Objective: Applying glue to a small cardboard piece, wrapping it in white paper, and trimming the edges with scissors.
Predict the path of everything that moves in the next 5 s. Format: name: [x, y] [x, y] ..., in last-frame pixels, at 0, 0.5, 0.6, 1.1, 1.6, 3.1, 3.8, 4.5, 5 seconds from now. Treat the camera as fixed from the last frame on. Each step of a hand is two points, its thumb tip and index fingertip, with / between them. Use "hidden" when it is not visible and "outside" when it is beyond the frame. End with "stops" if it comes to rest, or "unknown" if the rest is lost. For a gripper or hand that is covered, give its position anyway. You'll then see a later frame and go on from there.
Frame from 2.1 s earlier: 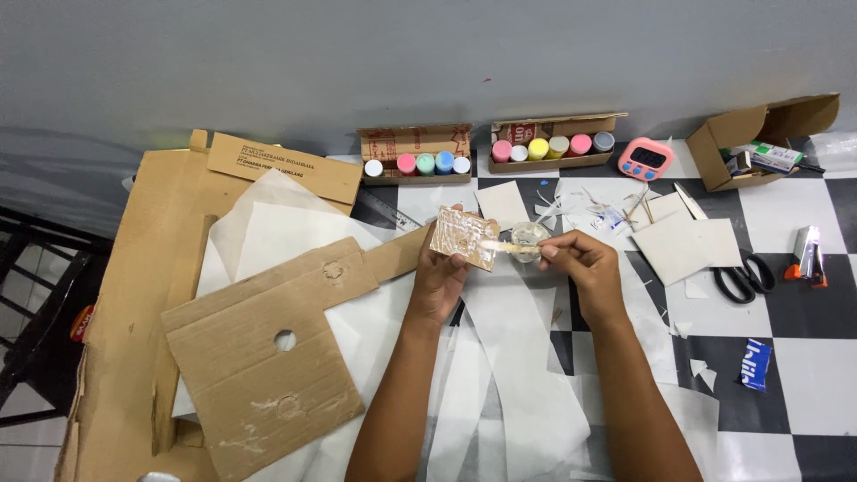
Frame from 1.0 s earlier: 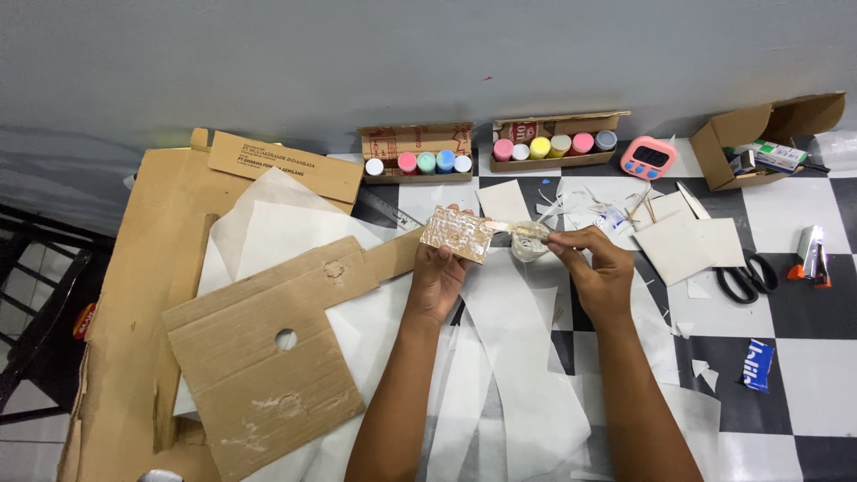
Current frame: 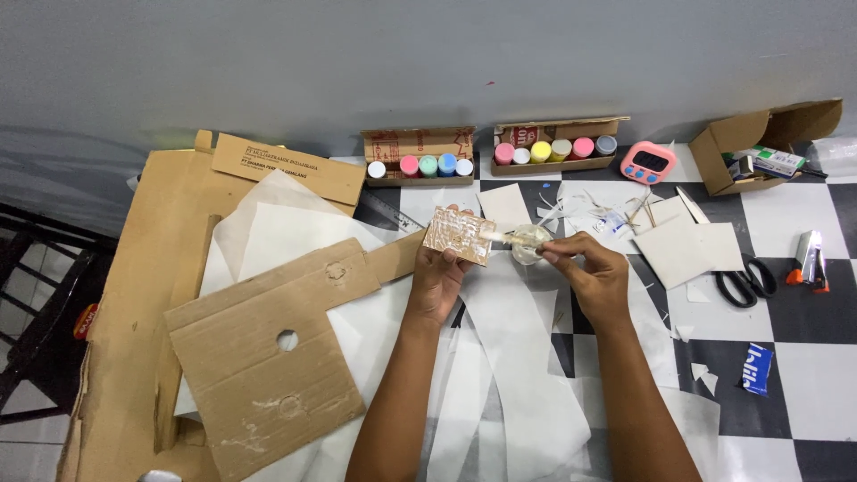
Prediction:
small cardboard piece: [459, 236] [458, 233] [456, 233] [462, 233] [465, 233] [476, 244] [478, 246] [469, 239] [466, 237]
left hand: [452, 251]/[451, 208] [457, 248]/[447, 207] [455, 247]/[445, 207] [465, 247]/[448, 208] [470, 249]/[453, 210] [478, 256]/[472, 214] [485, 260]/[478, 219] [466, 250]/[465, 208] [461, 250]/[458, 208]

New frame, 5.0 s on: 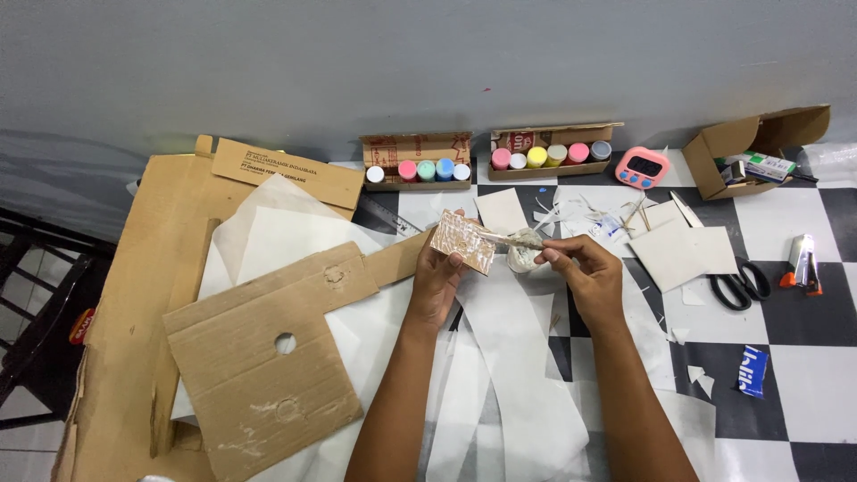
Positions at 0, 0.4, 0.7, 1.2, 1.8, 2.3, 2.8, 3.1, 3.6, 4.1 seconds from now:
small cardboard piece: [463, 242] [464, 243] [465, 243] [468, 244] [471, 244] [475, 250] [482, 255] [485, 257] [486, 258] [474, 250]
wooden glue spreader stick: [520, 241] [518, 242] [517, 247] [513, 252] [520, 239] [521, 246] [518, 243] [513, 249] [513, 250] [510, 258]
left hand: [458, 254]/[456, 213] [459, 255]/[456, 215] [460, 255]/[456, 214] [466, 254]/[459, 213] [470, 255]/[464, 217] [478, 261]/[472, 222] [484, 269]/[476, 226] [485, 271]/[481, 227] [487, 273]/[484, 230] [470, 262]/[472, 221]

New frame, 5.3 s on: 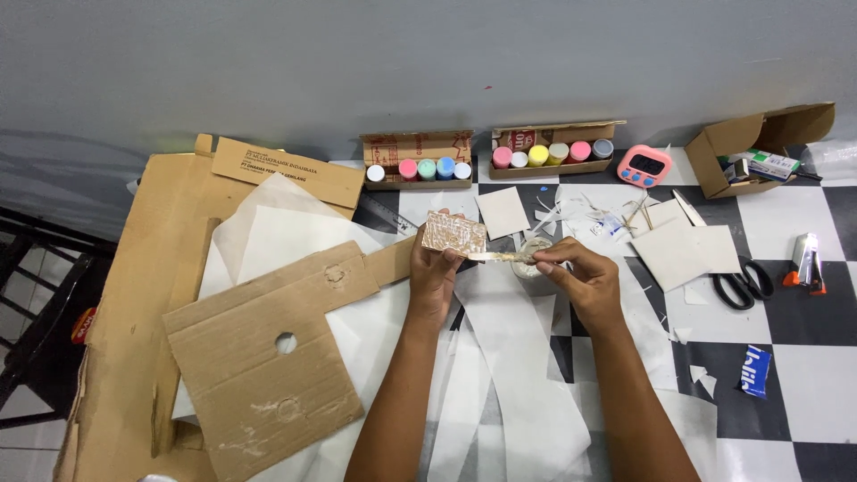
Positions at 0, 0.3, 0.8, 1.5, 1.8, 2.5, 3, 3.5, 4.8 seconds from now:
small cardboard piece: [454, 234] [454, 235] [458, 236] [459, 242] [461, 245] [458, 242] [441, 234] [431, 230] [469, 236]
wooden glue spreader stick: [505, 256] [505, 252] [505, 254] [557, 250] [546, 254] [553, 255] [569, 242] stops
small clear glue cup: [530, 258] [530, 258] [530, 258] [530, 258] [530, 258] [530, 258] [545, 241] [552, 234] [552, 234]
left hand: [455, 249]/[441, 213] [455, 249]/[441, 215] [461, 250]/[444, 217] [445, 250]/[459, 215] [434, 244]/[465, 219] [429, 233]/[467, 216] [399, 231]/[446, 210] [390, 231]/[436, 208] [496, 259]/[454, 206]
right hand: [536, 266]/[535, 256] [538, 261]/[539, 252] [529, 265]/[530, 254] [581, 247]/[583, 247] [540, 254]/[544, 251] [515, 280]/[590, 201] [531, 263]/[614, 199] [497, 297]/[506, 264] [493, 305]/[513, 255]

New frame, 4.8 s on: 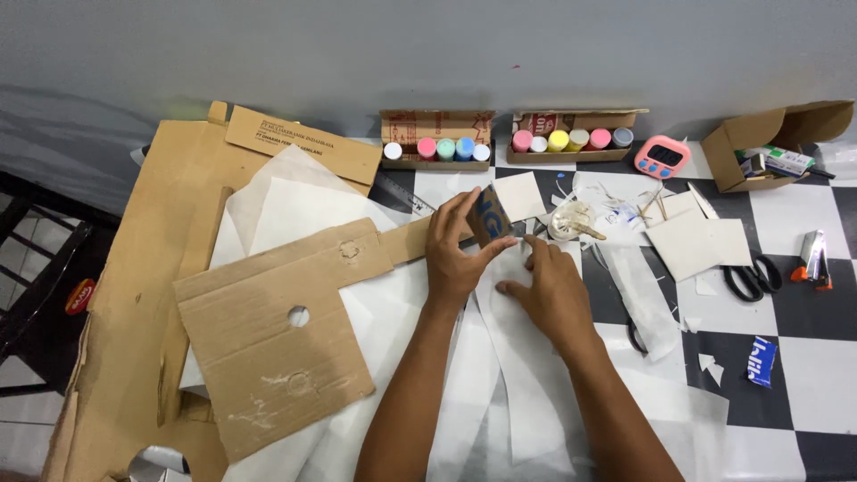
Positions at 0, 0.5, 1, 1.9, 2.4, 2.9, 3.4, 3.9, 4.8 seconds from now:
small cardboard piece: [489, 217] [457, 206] [470, 221] [474, 222] [475, 223] [477, 224] [478, 225] [477, 223] [506, 213]
wide white paper strip: [528, 345] [535, 320] [522, 309] [504, 290] [500, 294] [499, 298] [499, 299] [499, 298] [511, 286]
left hand: [515, 242]/[475, 186] [472, 226]/[431, 182] [438, 210]/[454, 191] [440, 192]/[469, 193] [436, 198]/[466, 183] [435, 200]/[469, 184] [465, 214]/[467, 189] [468, 219]/[465, 187] [470, 219]/[480, 201]
right hand: [506, 289]/[528, 241] [534, 262]/[599, 201] [527, 255]/[548, 232] [506, 229]/[533, 202] [510, 235]/[508, 217] [504, 238]/[503, 218] [502, 239]/[518, 222] [504, 238]/[524, 221] [529, 229]/[535, 221]

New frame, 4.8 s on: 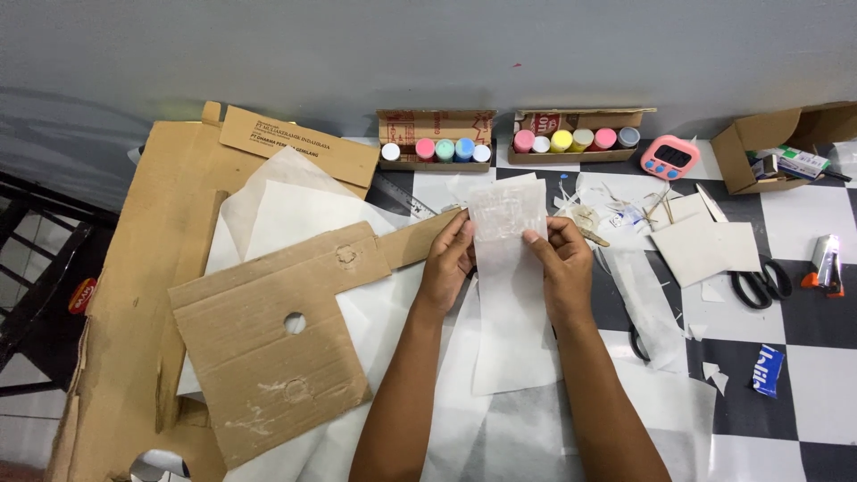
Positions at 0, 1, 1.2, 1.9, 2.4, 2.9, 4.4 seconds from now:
small cardboard piece: [506, 214] [496, 229] [497, 230] [495, 228] [489, 223] [483, 222] [491, 247]
left hand: [469, 221]/[480, 202] [495, 228]/[488, 225] [498, 228]/[488, 226] [496, 226]/[484, 225] [492, 221]/[482, 219] [485, 219]/[476, 216] [483, 234]/[477, 240]
right hand: [530, 231]/[537, 222] [514, 239]/[523, 241] [516, 235]/[523, 240] [518, 236]/[524, 239] [515, 237]/[528, 217] [512, 241]/[522, 223] [516, 249]/[522, 249]

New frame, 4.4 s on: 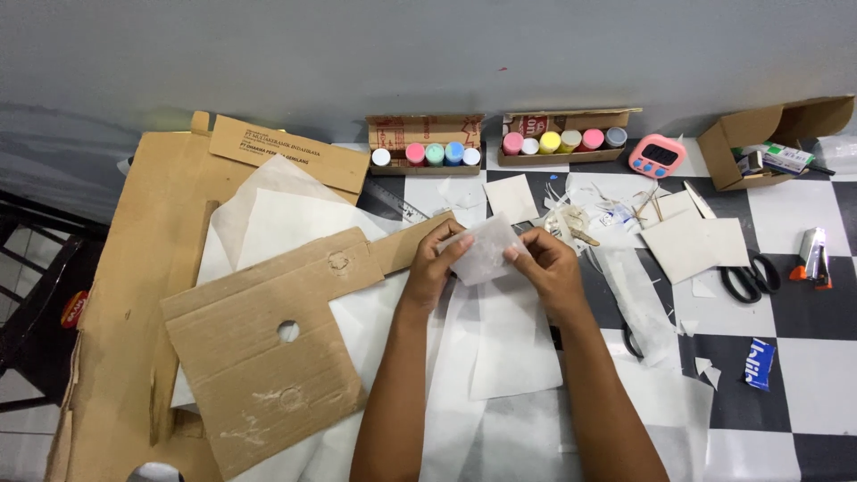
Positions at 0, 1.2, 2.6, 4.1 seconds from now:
small cardboard piece: [482, 250] [467, 252] [399, 225] [431, 214]
wide white paper strip: [509, 305] [552, 280] [436, 203] [474, 203]
left hand: [473, 238]/[468, 244] [466, 232]/[468, 236] [375, 220]/[385, 201] [456, 231]/[437, 206]
right hand: [507, 252]/[513, 251] [579, 292]/[576, 274] [494, 354]/[502, 301] [639, 354]/[629, 328]

